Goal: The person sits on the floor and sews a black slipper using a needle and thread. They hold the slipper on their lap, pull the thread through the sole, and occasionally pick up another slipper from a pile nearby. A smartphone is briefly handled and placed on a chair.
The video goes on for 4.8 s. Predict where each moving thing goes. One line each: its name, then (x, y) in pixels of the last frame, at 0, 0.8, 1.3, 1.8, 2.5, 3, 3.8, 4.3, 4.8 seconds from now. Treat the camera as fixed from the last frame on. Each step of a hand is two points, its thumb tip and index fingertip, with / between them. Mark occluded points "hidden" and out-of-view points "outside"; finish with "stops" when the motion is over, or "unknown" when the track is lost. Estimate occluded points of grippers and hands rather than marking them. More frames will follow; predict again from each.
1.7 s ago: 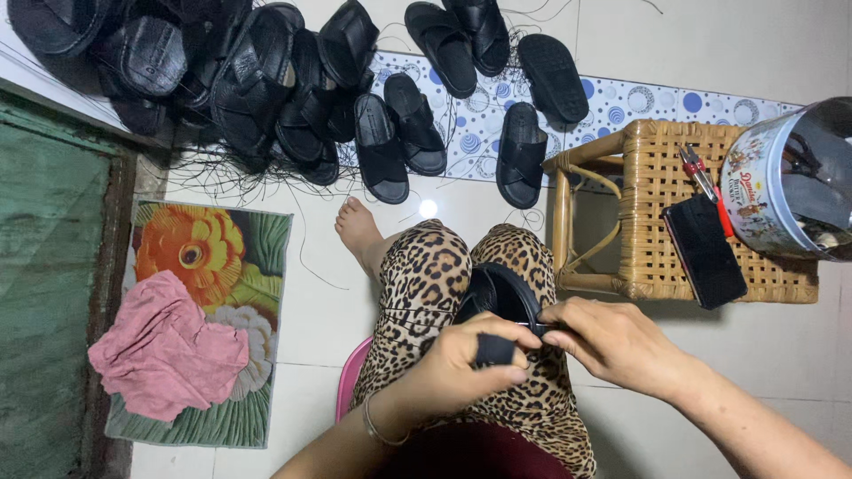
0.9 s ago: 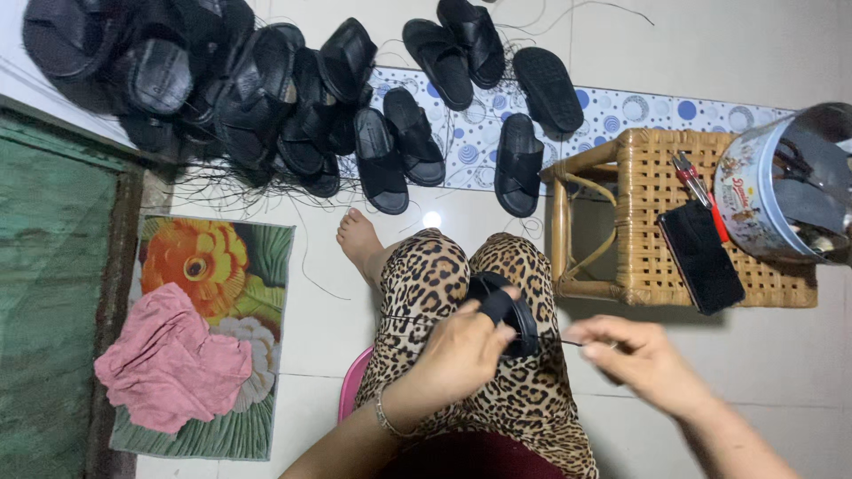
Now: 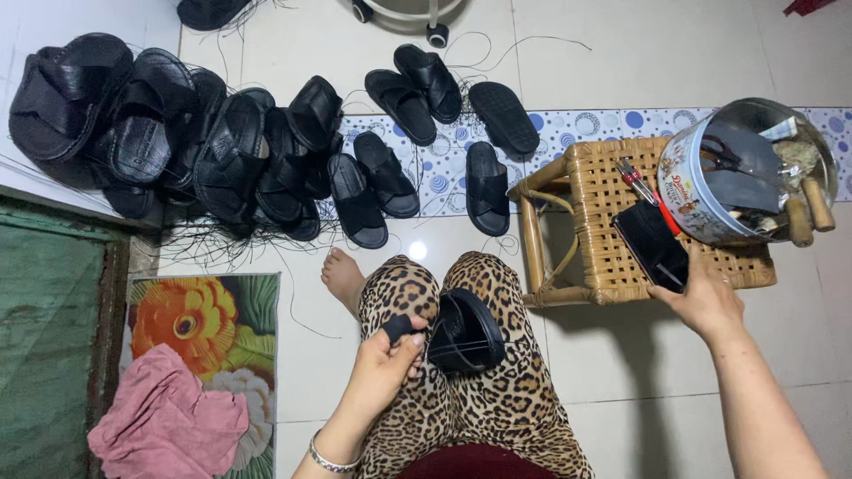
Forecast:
black smartphone: (652, 246) (652, 176) (619, 112) (650, 74) (592, 116) (590, 116) (630, 233) stops
wooden-handled sewing awl: hidden (694, 246) (679, 205) (720, 163) (674, 188) (667, 189) (590, 318) (554, 377) (549, 367)
black sewing thread: (450, 347) (454, 337) (454, 334) (453, 333) (451, 337) (452, 337) (486, 343) (512, 347) (470, 357)
left hand: (420, 338)/(426, 327) (409, 313)/(418, 305) (402, 315)/(412, 306) (401, 314)/(411, 306) (402, 318)/(411, 308) (402, 320)/(411, 309) (420, 366)/(411, 381) (480, 341)/(447, 365) (466, 352)/(474, 334)
right hand: (651, 289)/(692, 243) (654, 223)/(709, 193) (627, 174)/(700, 132) (669, 148)/(743, 78) (624, 167)/(674, 118) (613, 171)/(670, 117) (634, 266)/(658, 246) (533, 342)/(533, 360) (479, 366)/(478, 357)

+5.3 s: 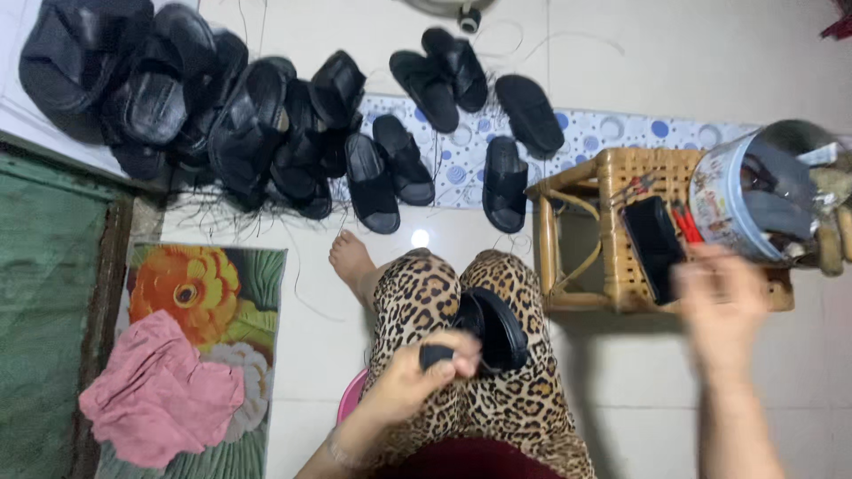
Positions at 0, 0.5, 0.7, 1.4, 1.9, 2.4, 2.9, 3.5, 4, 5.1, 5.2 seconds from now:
wooden-handled sewing awl: (575, 361) (573, 348) (570, 343) (611, 366) (546, 350) (592, 323) (530, 342) (528, 340) (505, 355) (631, 345) (638, 347)
black sewing thread: (467, 349) (438, 343) (441, 347) (449, 357) (574, 289) (440, 345) (470, 345) hidden hidden (566, 341) (571, 344)
left hand: (456, 369)/(476, 359) (374, 302)/(383, 326) (373, 307)/(386, 329) (519, 412)/(491, 423) (494, 338)/(468, 362) (393, 344)/(392, 335) (424, 313)/(421, 295) (520, 359)/(497, 307) (521, 363)/(495, 302) (465, 335)/(489, 311) (489, 344)/(482, 322)
right hand: (688, 269)/(693, 255) (584, 329)/(562, 344) (539, 338)/(523, 315) (570, 364)/(568, 369) (560, 286)/(559, 310) (576, 300)/(573, 244) (566, 362)/(530, 336) (585, 356)/(529, 334) (547, 354)/(546, 343) (662, 364)/(619, 326) (628, 366)/(598, 323)

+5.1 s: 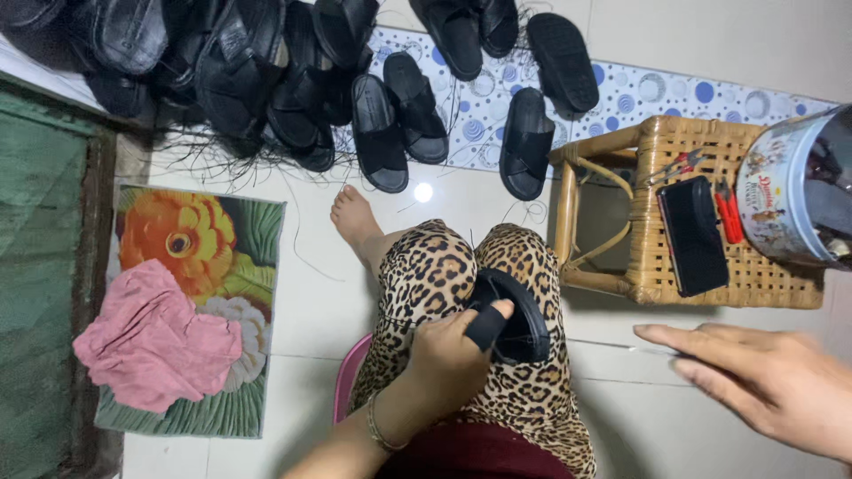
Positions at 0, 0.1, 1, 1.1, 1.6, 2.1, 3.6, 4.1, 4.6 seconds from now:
black cross-strap slipper: (514, 315) (513, 316) (510, 317) (510, 317) (510, 317) (510, 317) (510, 317) (534, 310) (532, 299)
wooden-handled sewing awl: (655, 351) (661, 352) (560, 375) (548, 378) hidden hidden (627, 367) (550, 348) (551, 344)
black sewing thread: (586, 342) (590, 344) (525, 351) (523, 355) (482, 336) (442, 318) (380, 317) hidden hidden
left hand: (476, 324)/(506, 302) (503, 339)/(497, 313) (522, 359)/(523, 327) (524, 362)/(529, 328) (474, 375)/(492, 373) (338, 251)/(357, 279) (241, 312)/(213, 321) (542, 373)/(534, 291) (547, 366)/(539, 290)
right hand: (687, 376)/(645, 330) (646, 371)/(619, 320) (546, 367)/(522, 351) (520, 373)/(515, 355) (709, 256)/(719, 235) (592, 311)/(572, 359) (621, 346)/(619, 289) (586, 376)/(553, 347) (579, 372)/(552, 342)

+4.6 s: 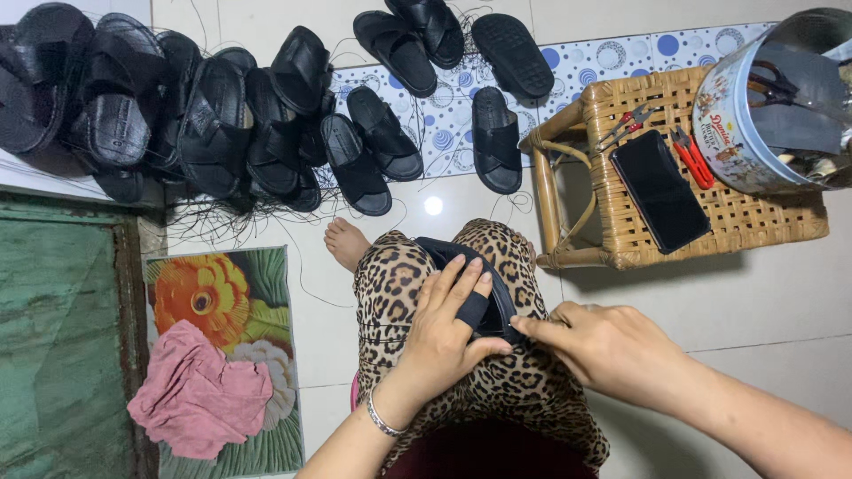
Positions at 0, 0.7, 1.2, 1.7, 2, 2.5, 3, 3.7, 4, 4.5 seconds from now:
black cross-strap slipper: (482, 286) (470, 287) (474, 292) (475, 292) (460, 302) (460, 302) (461, 291) (463, 299) (463, 299) (476, 289)
wooden-handled sewing awl: (519, 326) (511, 323) (539, 330) (569, 372) (537, 361) (844, 246) (574, 346) (556, 314) (524, 323) (524, 326)
black sewing thread: hidden (395, 344) (382, 345) (545, 330) (479, 354) (387, 339) (526, 342) (454, 332) (372, 321) hidden
left hand: (512, 347)/(487, 275) (510, 383)/(513, 361) (482, 331)/(485, 309) (476, 322)/(481, 299) (467, 367)/(475, 328) (309, 325)/(310, 300) (487, 343)/(476, 302) (420, 351)/(398, 350) (297, 321)/(294, 302) (505, 349)/(479, 282)
right hand: (550, 347)/(520, 324) (527, 337)/(520, 313) (591, 353)/(541, 323) (539, 347)/(561, 372) (512, 370)/(491, 349) (836, 221)/(840, 202) (535, 341)/(534, 357) (539, 324)/(519, 269) (557, 345)/(519, 312) (564, 343)/(523, 323)

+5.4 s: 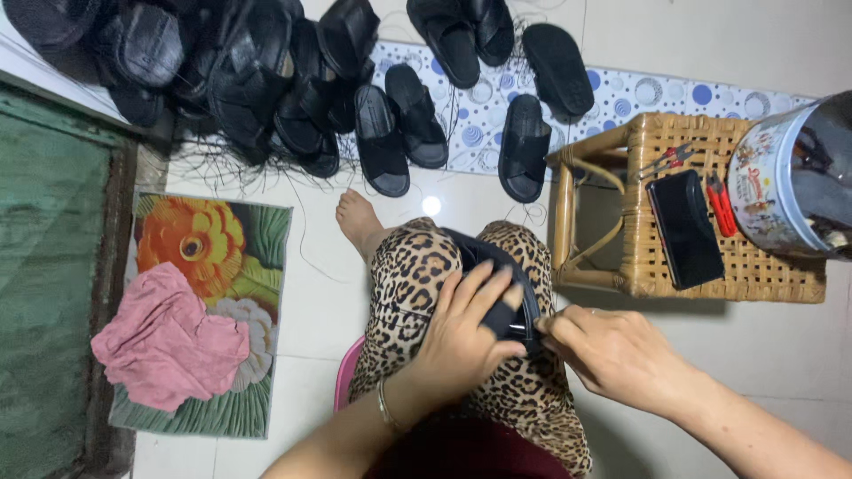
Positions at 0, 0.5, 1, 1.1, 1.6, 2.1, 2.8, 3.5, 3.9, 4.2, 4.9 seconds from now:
wooden-handled sewing awl: (527, 326) (533, 330) (644, 342) (601, 357) hidden hidden (557, 349) (541, 330) (539, 330) (536, 329) (531, 327)
black sewing thread: hidden (404, 318) (571, 338) (561, 335) (520, 344) (551, 315) (587, 281) (411, 311) (409, 311) (407, 311) (401, 311)
left hand: (531, 350)/(505, 314) (500, 326)/(513, 317) (502, 315)/(512, 276) (523, 334)/(523, 286) (520, 352)/(528, 322) (419, 301)/(426, 277) (505, 329)/(471, 344) (341, 270)/(329, 279) (523, 356)/(508, 281) (528, 352)/(511, 282) (516, 361)/(519, 353)
right hand: (553, 344)/(553, 331) (551, 346)/(554, 330) (622, 352)/(596, 305) (584, 339)/(565, 336) (531, 365)/(518, 342) (757, 268)/(775, 253) (565, 287)/(566, 320) (576, 353)/(541, 321) (579, 352)/(540, 328) (567, 350)/(538, 324) (549, 340)/(558, 334)

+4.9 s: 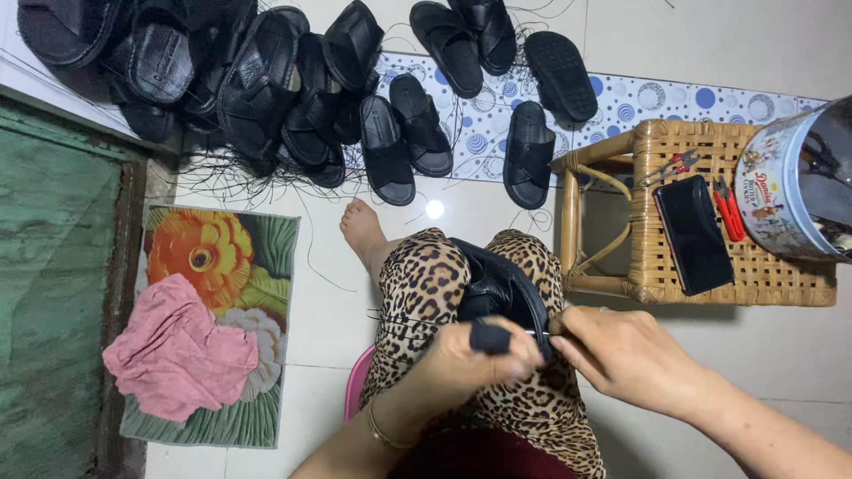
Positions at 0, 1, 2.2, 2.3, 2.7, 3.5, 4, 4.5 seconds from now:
black cross-strap slipper: (503, 293) (503, 293) (503, 293) (503, 293) (506, 297) (505, 316) (501, 292) (512, 302)
wooden-handled sewing awl: (541, 334) (573, 361) (613, 327) (616, 324) (592, 359) (571, 283) (565, 322) (536, 375)
black sewing thread: (413, 319) (525, 340) hidden hidden (546, 337) (387, 334) (326, 333) hidden
left hand: (528, 369)/(531, 361) (527, 347)/(536, 325) (437, 310)/(450, 296) (513, 367)/(507, 373) (521, 345)/(479, 365) (427, 324)/(417, 351) (304, 334)/(298, 353) (519, 407)/(512, 324)
right hand: (559, 346)/(568, 341) (537, 358)/(519, 341) (692, 269)/(710, 253) (583, 313)/(579, 283) (582, 344)/(557, 359) (524, 284)/(527, 240) (530, 314)/(529, 275) (573, 399)/(543, 372)

